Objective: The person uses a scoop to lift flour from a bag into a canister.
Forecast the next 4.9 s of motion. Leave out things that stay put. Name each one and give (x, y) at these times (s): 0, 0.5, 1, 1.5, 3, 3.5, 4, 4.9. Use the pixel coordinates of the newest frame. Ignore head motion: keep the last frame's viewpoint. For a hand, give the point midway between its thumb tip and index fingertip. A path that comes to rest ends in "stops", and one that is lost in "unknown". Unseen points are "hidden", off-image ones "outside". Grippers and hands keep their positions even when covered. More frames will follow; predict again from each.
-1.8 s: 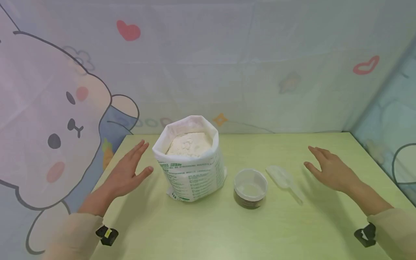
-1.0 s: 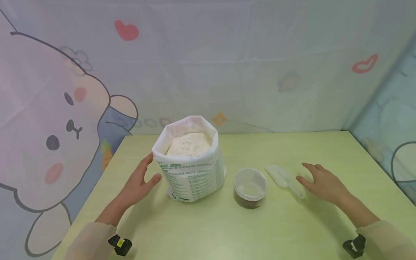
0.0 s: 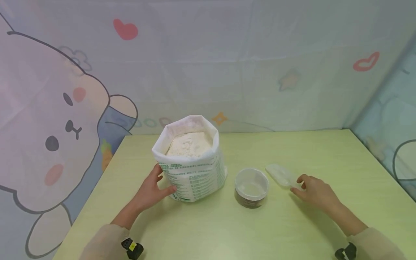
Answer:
translucent white plastic scoop: (283, 178) (283, 177) (282, 177) (283, 177) (282, 158) (281, 146) (279, 132) (259, 116)
right hand: (288, 183) (289, 184) (289, 182) (291, 182) (294, 162) (294, 150) (292, 136) (274, 116)

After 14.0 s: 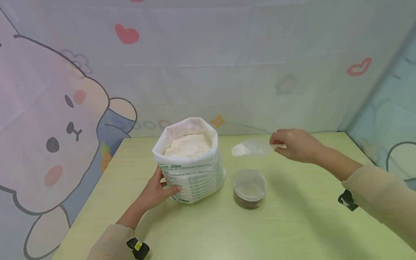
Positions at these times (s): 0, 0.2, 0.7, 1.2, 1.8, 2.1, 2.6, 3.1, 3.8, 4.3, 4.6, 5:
translucent white plastic scoop: (255, 149) (257, 152) (260, 160) (260, 165) (259, 169) (258, 169) (258, 169) (256, 170) (257, 170) (257, 171) (258, 170) (256, 161)
right hand: (269, 147) (270, 151) (273, 154) (273, 156) (269, 155) (267, 152) (267, 151) (266, 152) (269, 152) (272, 160) (273, 161) (270, 156)

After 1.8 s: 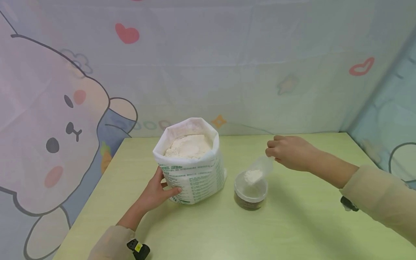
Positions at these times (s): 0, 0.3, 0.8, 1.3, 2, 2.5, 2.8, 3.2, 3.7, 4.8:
translucent white plastic scoop: (260, 170) (260, 169) (259, 170) (258, 171) (258, 171) (258, 172) (259, 171) (258, 162) (253, 148) (232, 113)
right hand: (271, 156) (269, 153) (268, 152) (267, 153) (270, 153) (273, 161) (274, 161) (272, 156) (269, 145) (251, 110)

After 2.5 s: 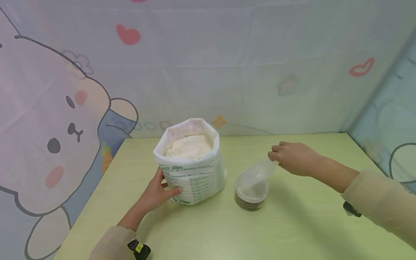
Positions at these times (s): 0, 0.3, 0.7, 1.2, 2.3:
translucent white plastic scoop: (258, 173) (259, 171) (258, 162) (253, 148) (232, 113)
right hand: (273, 161) (275, 162) (272, 157) (269, 145) (251, 111)

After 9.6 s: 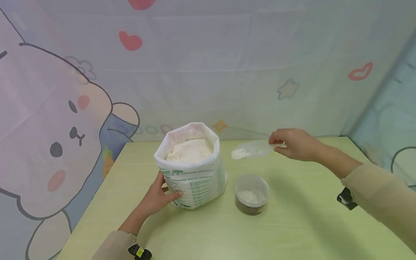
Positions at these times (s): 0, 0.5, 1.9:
translucent white plastic scoop: (255, 150) (257, 160) (260, 173)
right hand: (267, 147) (270, 155) (270, 158)

